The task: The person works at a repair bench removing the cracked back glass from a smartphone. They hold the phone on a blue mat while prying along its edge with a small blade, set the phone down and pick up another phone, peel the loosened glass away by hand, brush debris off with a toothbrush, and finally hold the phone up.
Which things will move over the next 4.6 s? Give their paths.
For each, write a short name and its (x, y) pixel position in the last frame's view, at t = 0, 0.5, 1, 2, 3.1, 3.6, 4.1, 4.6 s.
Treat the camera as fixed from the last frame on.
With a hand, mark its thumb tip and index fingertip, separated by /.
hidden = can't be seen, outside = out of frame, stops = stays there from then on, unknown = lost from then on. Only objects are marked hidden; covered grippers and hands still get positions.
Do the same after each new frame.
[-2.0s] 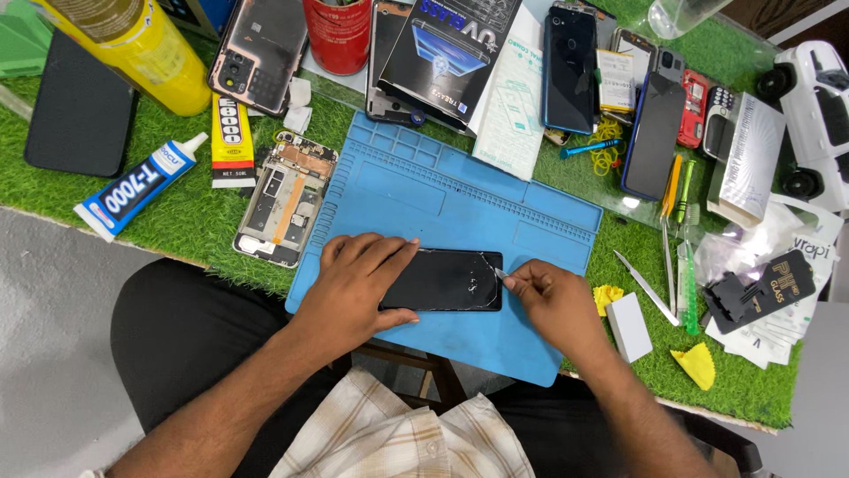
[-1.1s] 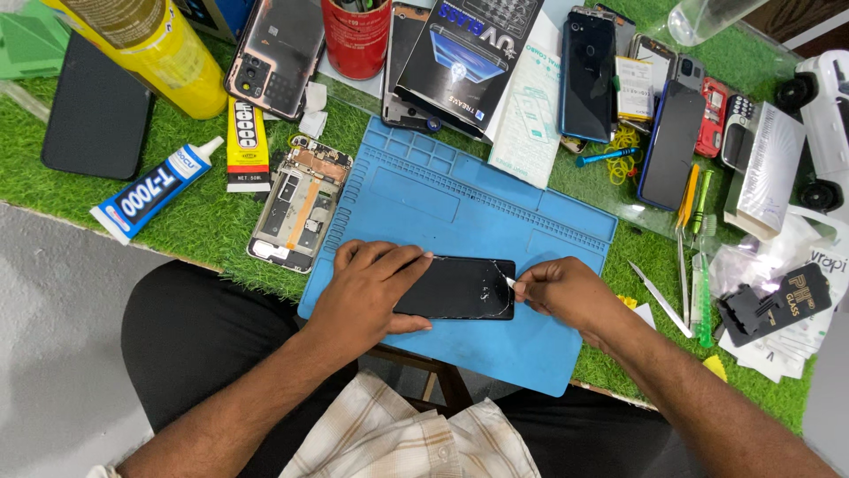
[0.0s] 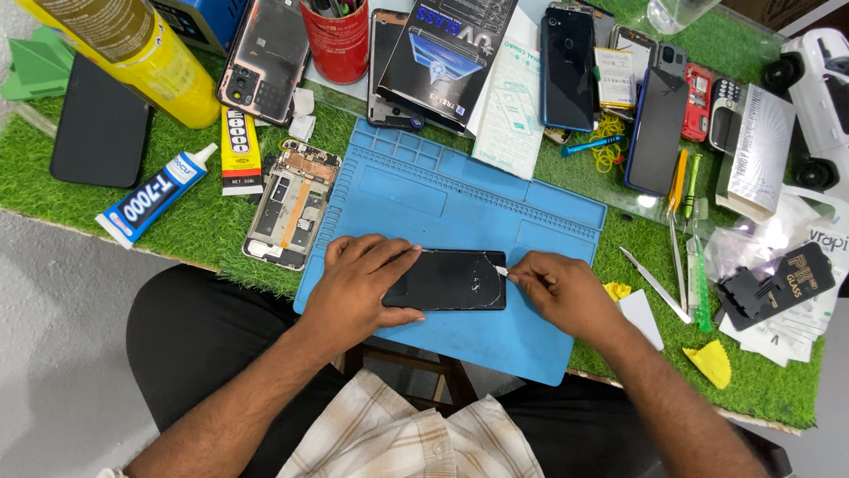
black smartphone with cracked glass: (440, 280) (437, 280) (459, 281) stops
small metal blade: (503, 271) (495, 275) (496, 273) (500, 278) (510, 277) (517, 278) (526, 264) (519, 267)
left hand: (418, 325)/(414, 252) (417, 326)/(412, 252) (462, 324)/(448, 248) (467, 324)/(450, 248) stops
right hand: (516, 279)/(515, 275) (507, 281)/(507, 285) (510, 283)/(510, 279) (513, 291)/(517, 289) (518, 285)/(515, 282) (525, 288)/(525, 281) (534, 276)/(526, 278) (528, 279)/(522, 278)

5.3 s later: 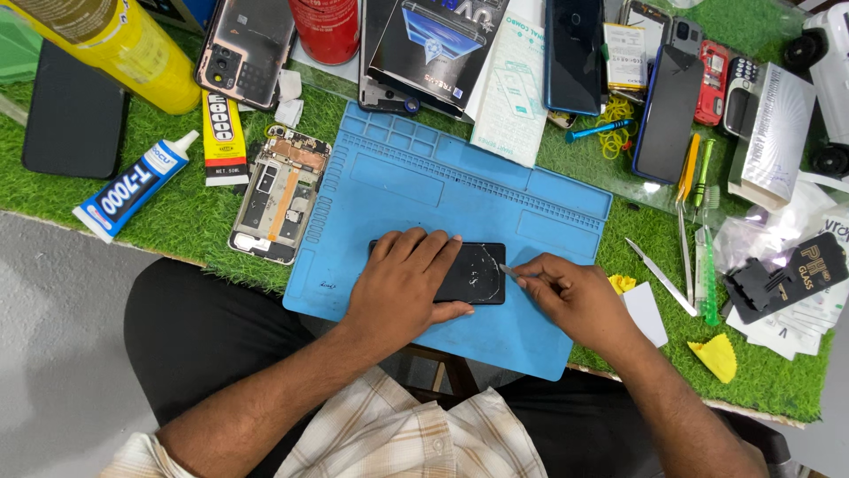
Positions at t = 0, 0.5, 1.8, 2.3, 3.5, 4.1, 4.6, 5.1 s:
small metal blade: (507, 271) (500, 272) (498, 266) (510, 266) (464, 304) (510, 271) (502, 271) (502, 273)
right hand: (525, 288)/(522, 279) (516, 285)/(511, 285) (508, 280)/(502, 276) (522, 282)/(515, 265) (483, 298)/(482, 298) (527, 273)/(527, 273) (519, 275)/(515, 273) (513, 284)/(511, 295)

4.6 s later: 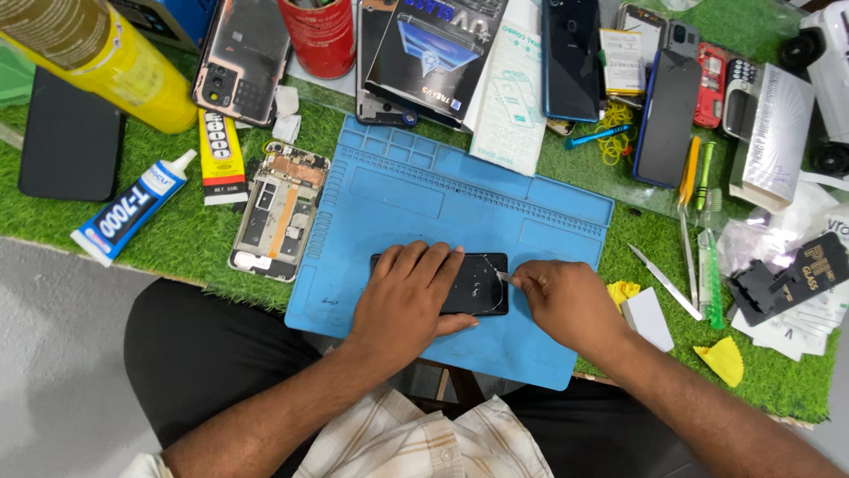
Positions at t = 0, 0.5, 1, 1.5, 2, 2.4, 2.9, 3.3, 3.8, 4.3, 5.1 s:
black smartphone with cracked glass: (463, 284) (464, 284) (465, 283) (469, 281) (465, 284) (479, 278) (464, 284) (470, 279) (447, 282) stops
small metal blade: (504, 278) (503, 279) (510, 277) (476, 294) (504, 268) (492, 282) (514, 278) (507, 275) (498, 271) (495, 277) (503, 276)
left hand: (471, 330)/(455, 251) (471, 330)/(455, 251) (474, 330)/(457, 250) (471, 329)/(457, 253) (474, 328)/(457, 250) (477, 297)/(474, 266) (454, 281)/(462, 271) (461, 288)/(447, 275) (453, 327)/(434, 257) stops
right hand: (522, 281)/(517, 279) (515, 290)/(513, 301) (528, 280)/(526, 282) (500, 300)/(495, 299) (521, 275)/(523, 271) (508, 291)/(512, 288) (522, 286)/(525, 281) (517, 281)/(517, 278) (508, 279)/(509, 277) (511, 284)/(503, 289) (518, 280)/(517, 281)

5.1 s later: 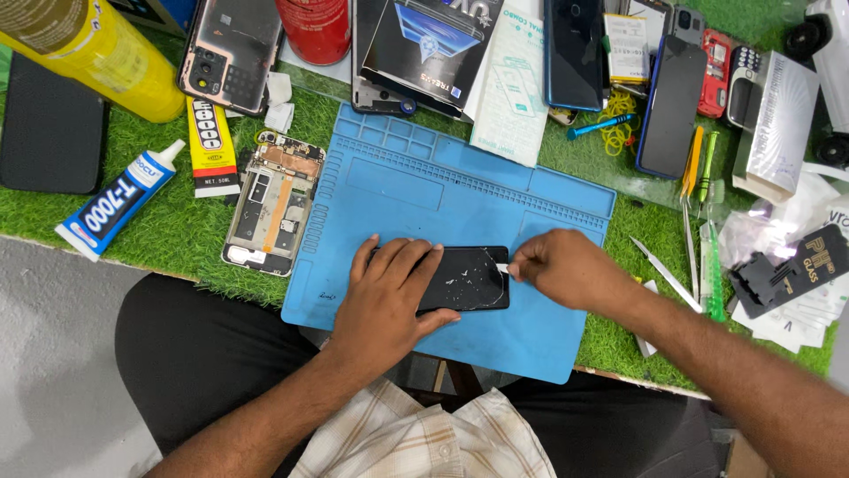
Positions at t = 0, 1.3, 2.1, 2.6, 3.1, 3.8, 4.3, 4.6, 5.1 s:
black smartphone with cracked glass: (451, 278) (439, 264) (457, 192) (367, 229) (376, 246) (395, 263) (395, 268) (380, 257) (331, 230)
small metal blade: (503, 268) (521, 281) (528, 283) (509, 284) stops
green toothbrush: (712, 263) (712, 263) (712, 263) (712, 263) (730, 220) (430, 287) (441, 250) (492, 287) (471, 253)
left hand: (454, 323)/(435, 251) (420, 260)/(418, 234) (427, 192)/(430, 181) (347, 215)/(358, 207) (361, 224)/(363, 212) (385, 243)/(396, 218) (388, 249)/(397, 222) (369, 240)/(382, 217) (311, 208)/(329, 187)
right hand: (517, 272)/(515, 272) (528, 278)/(524, 271) (532, 280)/(528, 275) (576, 289)/(573, 275) (722, 264)/(726, 253) (493, 325)/(463, 280) (493, 297)/(473, 249) (543, 307)/(510, 277) (516, 269)/(490, 244)

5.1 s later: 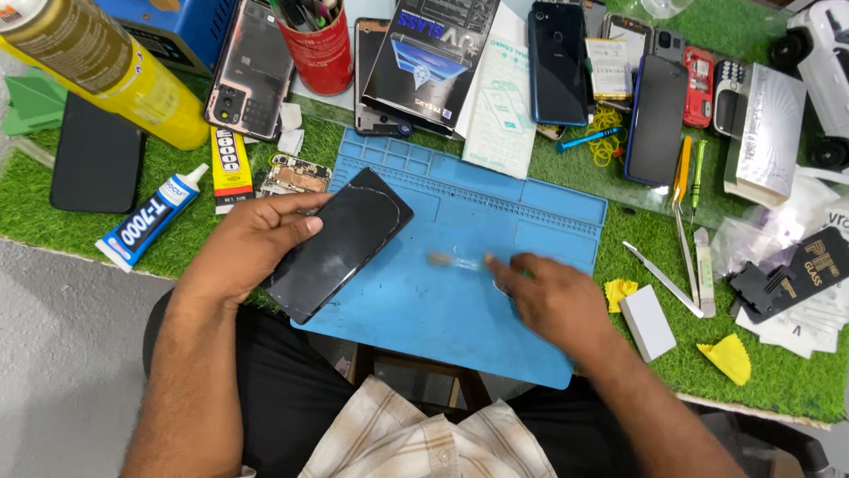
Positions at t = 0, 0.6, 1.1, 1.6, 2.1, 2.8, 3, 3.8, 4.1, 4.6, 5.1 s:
black smartphone with cracked glass: (340, 246) (345, 256) (336, 244) (342, 246) (383, 272) (391, 274) (398, 276) (438, 282) (431, 282) (444, 283) (481, 262)
small metal blade: (499, 287) (499, 287) (499, 287) (499, 287) (499, 287) (499, 287) (499, 287) (510, 294) (507, 286) (528, 279) (496, 290)
green toothbrush: (472, 264) (515, 267) (474, 261) (494, 230) (544, 264) (547, 221) (573, 237) (588, 250) stops
left hand: (321, 225)/(337, 205) (327, 235)/(345, 214) (315, 223)/(331, 201) (320, 223)/(336, 202) (370, 251)/(386, 228) (380, 254)/(397, 232) (389, 256)/(403, 235) (426, 257)/(441, 244) (421, 252)/(439, 241) (434, 256)/(446, 243) (483, 297)/(482, 276)
right hand: (518, 280)/(491, 256) (569, 287)/(537, 261) (518, 282)/(489, 258) (534, 259)/(513, 232) (589, 286)/(562, 261) (580, 244)/(563, 219) (590, 263)/(580, 239) (525, 296)/(527, 279) (516, 297)/(518, 287) (543, 286)/(547, 282) (514, 295)/(515, 290)

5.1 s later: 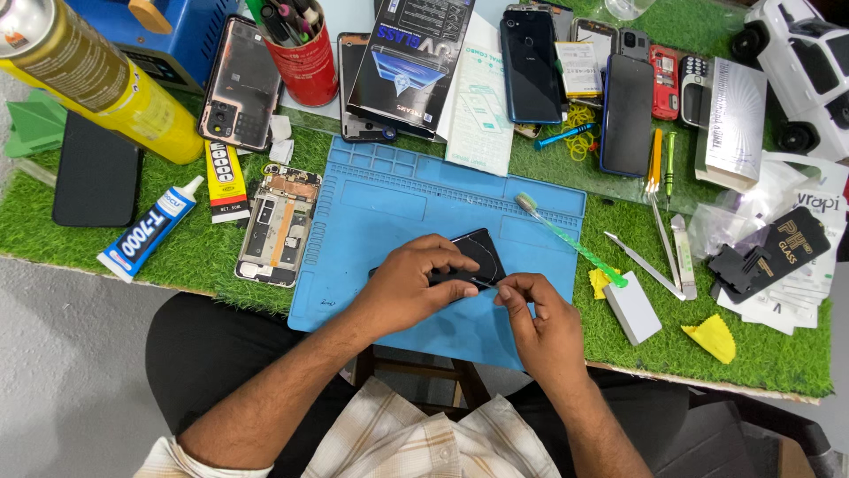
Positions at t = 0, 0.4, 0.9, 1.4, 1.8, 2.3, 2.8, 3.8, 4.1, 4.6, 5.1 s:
black smartphone with cracked glass: (470, 258) (472, 259) (440, 276) stops
small metal blade: (484, 283) (479, 285) (510, 263) (501, 268) (500, 265) (498, 263) (499, 265) (498, 267) (498, 265) (500, 264) (505, 259)
left hand: (474, 293)/(472, 273) (466, 286)/(464, 281) (445, 208)/(448, 202) (447, 207)/(440, 197) (423, 229)/(422, 224) (405, 260)/(409, 253) (396, 267)/(402, 263) (400, 274)/(401, 269) (395, 278)/(402, 269) (399, 281)/(396, 274) (409, 260)/(411, 254)
right hand: (505, 291)/(506, 286) (497, 293)/(496, 287) (525, 274)/(524, 271) (517, 269)/(518, 262) (516, 265)/(518, 257) (514, 262)/(516, 254) (515, 264)/(516, 257) (513, 266)/(515, 259) (513, 267)/(515, 259) (512, 262)/(515, 253) (515, 260)/(514, 244)

